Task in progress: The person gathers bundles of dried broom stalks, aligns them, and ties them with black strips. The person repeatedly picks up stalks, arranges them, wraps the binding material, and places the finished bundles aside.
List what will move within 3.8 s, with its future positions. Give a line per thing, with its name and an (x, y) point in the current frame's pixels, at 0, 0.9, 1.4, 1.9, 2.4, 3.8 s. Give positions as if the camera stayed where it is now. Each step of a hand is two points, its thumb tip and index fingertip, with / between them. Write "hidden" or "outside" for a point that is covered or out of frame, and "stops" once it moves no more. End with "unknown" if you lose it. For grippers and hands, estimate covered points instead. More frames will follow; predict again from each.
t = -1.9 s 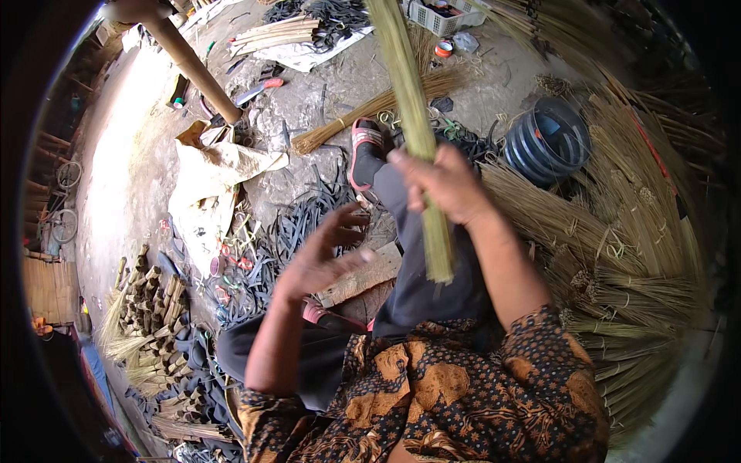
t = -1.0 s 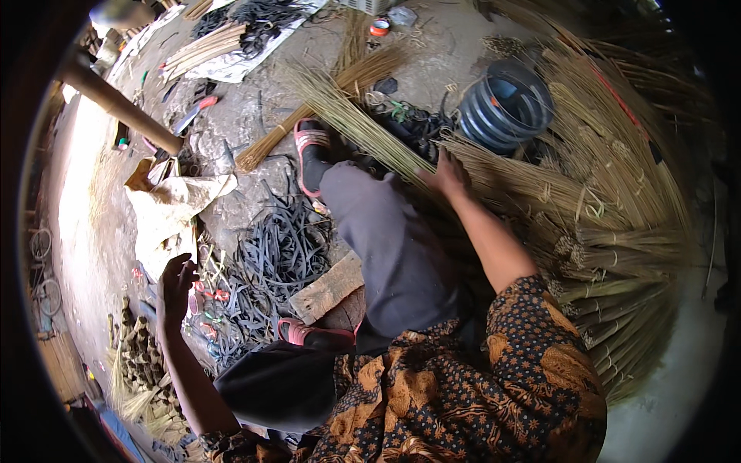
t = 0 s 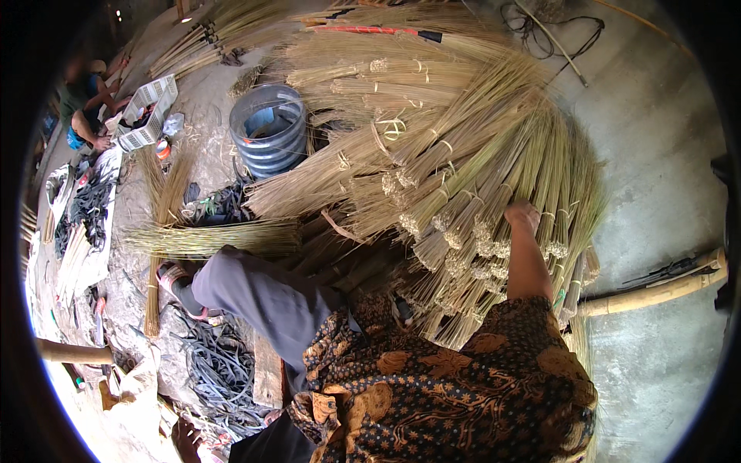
bundle of green broom stalks: (527, 185) (380, 129) (133, 361) (107, 279) (192, 269) (203, 342)
left hand: (177, 424)/(180, 417) (155, 367)/(157, 354) (94, 336)/(103, 328) (141, 359)/(106, 310) (176, 401)/(171, 403) (246, 350)/(253, 347)
right hand: (508, 208)/(520, 212) (340, 193)/(335, 182) (248, 385)/(229, 355) (155, 335)/(143, 300) (258, 119)/(248, 131) (234, 350)/(243, 349)

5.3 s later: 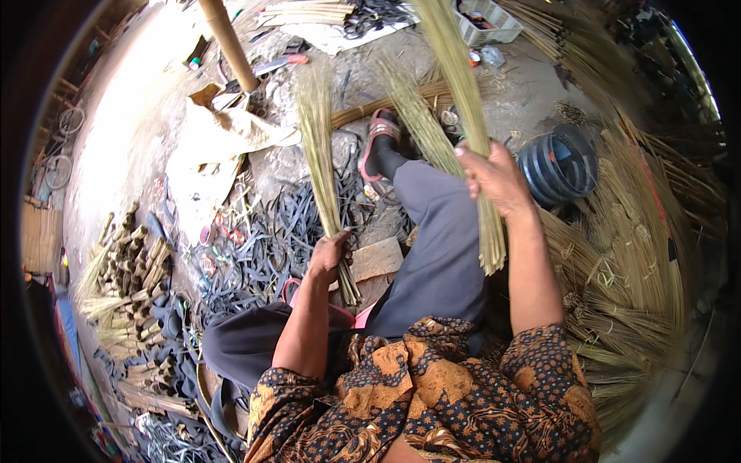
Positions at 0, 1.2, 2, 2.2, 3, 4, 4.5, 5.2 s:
bundle of green broom stalks: (323, 185) (380, 124) (347, 141) (339, 143) (315, 133) (291, 133) (231, 145) (316, 166)
thin bunch of broom stalks: hidden hidden hidden hidden (458, 158) (531, 122) hidden hidden
left hand: (350, 228)/(346, 239) (374, 225)/(365, 210) (364, 242)/(357, 252) (357, 239)/(353, 251) (346, 243)/(341, 259) (349, 226)/(346, 244) (300, 195)/(303, 211) (348, 241)/(346, 230)
right hand: (458, 153)/(464, 155) (329, 163)/(323, 162) (335, 178)/(336, 161) (461, 136)/(455, 130) (482, 225)/(489, 225) (531, 178)/(523, 179) (319, 236)/(316, 217) (310, 233)/(303, 219)

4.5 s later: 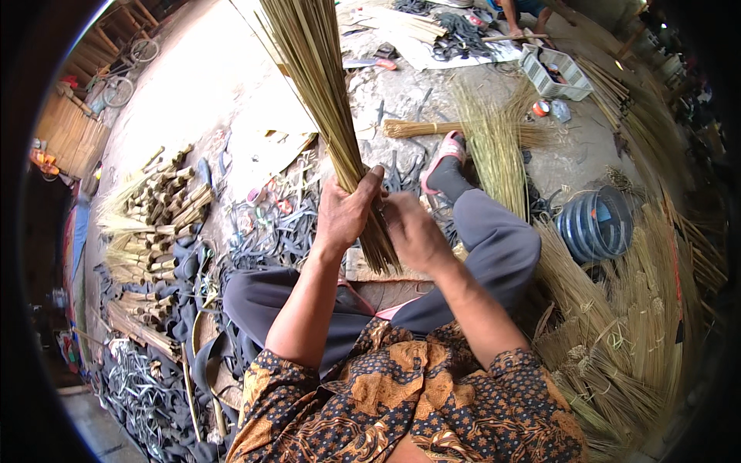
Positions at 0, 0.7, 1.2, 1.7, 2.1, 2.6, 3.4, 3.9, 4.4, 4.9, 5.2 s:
bundle of green broom stalks: (330, 110) (391, 159) (356, 166) (437, 151) (459, 140) (450, 127) (340, 115) (327, 122) (353, 128) (394, 132) (387, 138)
black rubber strip: hidden hidden hidden hidden hidden hidden hidden (404, 199) (368, 172) (342, 175) (346, 182)
left hand: (379, 173)/(376, 189) (397, 236)/(398, 226) (399, 239)/(397, 223) (417, 253)/(412, 249) (437, 249)/(426, 236) (418, 247)/(412, 233) (329, 175)/(316, 170) (310, 176)/(297, 175) (318, 177)/(306, 178) (338, 189)/(320, 159) (341, 189)/(333, 178)
right hand: (383, 214)/(383, 199) (370, 213)/(367, 200) (372, 227)/(366, 218) (396, 200)/(394, 195) (411, 184)/(405, 183) (403, 175)/(399, 175) (397, 202)/(399, 206) (397, 213)/(404, 215) (377, 189)/(369, 195) (352, 185)/(347, 198) (354, 190)/(350, 202)

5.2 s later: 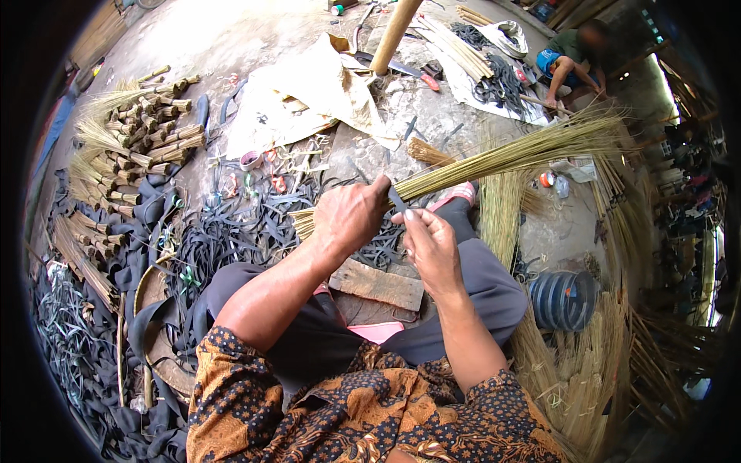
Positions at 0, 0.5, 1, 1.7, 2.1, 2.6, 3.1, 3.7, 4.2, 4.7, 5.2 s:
bundle of green broom stalks: (452, 175) (504, 231) (465, 198) (448, 177) (471, 165) (468, 183) (453, 180) (484, 183) (484, 173) (475, 158) (497, 196)
black rubber strip: (396, 200) (417, 260) (403, 211) (402, 205) (403, 216) (400, 216) (402, 205) (415, 216) (406, 210) (409, 215) (415, 222)
left hand: (384, 204)/(378, 189) (425, 306)/(418, 300) (391, 234)/(386, 230) (391, 206)/(386, 194) (404, 239)/(400, 226) (400, 233)/(386, 223) (390, 213)/(385, 201) (411, 246)/(399, 231) (404, 235)/(395, 212) (408, 205)/(391, 206) (414, 236)/(401, 226)
right hand: (408, 215)/(395, 223) (414, 251)/(413, 238) (397, 207)/(400, 207) (408, 226)/(400, 231) (424, 252)/(424, 259) (424, 223)/(422, 216) (413, 208)/(403, 214) (424, 223)/(414, 216) (421, 213)/(409, 215) (440, 275)/(435, 287) (445, 241)/(443, 226)

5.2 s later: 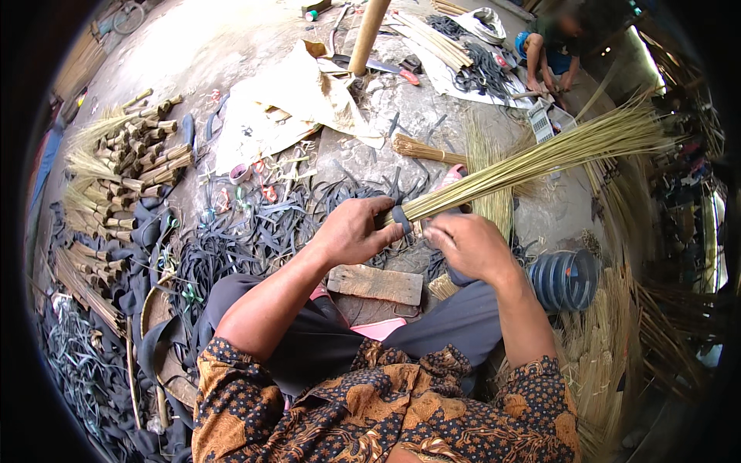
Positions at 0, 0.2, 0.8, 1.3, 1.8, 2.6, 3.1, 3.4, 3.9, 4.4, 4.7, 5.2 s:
bundle of green broom stalks: (492, 206) (492, 206) (492, 206) (492, 206) (492, 206) (492, 206) (492, 206) (492, 206) (492, 206) (492, 206) (488, 225) (487, 223)
bundle of green broom stalks: (480, 183) (480, 181) (454, 152) (416, 123) (429, 107) (384, 137) (333, 156) (319, 183) hidden hidden hidden hidden
black rubber strip: (401, 218) (397, 216) (421, 190) (394, 170) (384, 180) (402, 244) hidden hidden hidden hidden hidden hidden
left hand: (401, 231)/(388, 223) (399, 231)/(386, 217) (422, 200)/(415, 195) (398, 175)/(391, 172) (391, 188)/(383, 177) (418, 166)/(403, 189) (366, 235)/(358, 250) (363, 256)/(355, 256) (53, 146)/(60, 153) (225, 177)/(222, 179) (216, 192)/(214, 197) (220, 196)/(217, 200)
right hand: (433, 233)/(429, 219) (412, 210)/(411, 189) (434, 201)/(436, 204) (413, 187)/(415, 181) (408, 198)/(411, 178) (393, 267)/(379, 235) (435, 263)/(427, 264) (426, 267)/(421, 266) (429, 266)/(425, 264) (542, 266)/(537, 267) (476, 284)/(503, 293) (478, 282)/(487, 284)

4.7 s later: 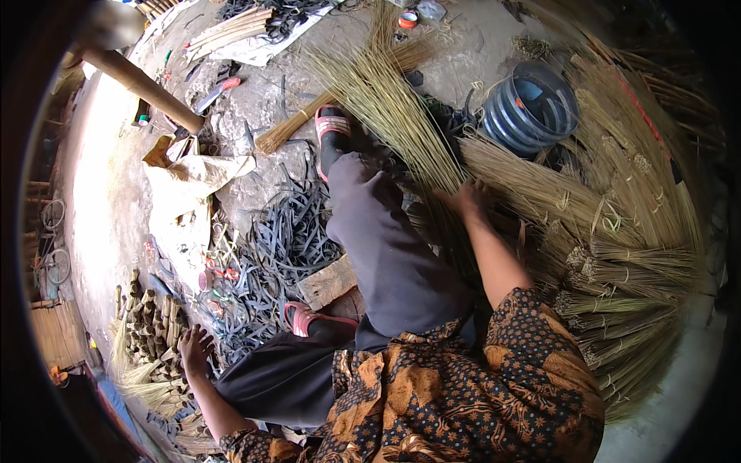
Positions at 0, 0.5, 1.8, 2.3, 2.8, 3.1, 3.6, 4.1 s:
bundle of green broom stalks: (399, 127) (399, 125) (389, 121) (397, 118) (396, 116) (389, 110) (427, 99) (492, 94)
right hand: (436, 192)/(475, 175) (439, 186)/(450, 180) (434, 172)/(438, 167) (434, 167)/(443, 166) (442, 166)/(444, 164) (440, 161)/(446, 157) (437, 144)/(446, 142) (468, 108)/(473, 115)

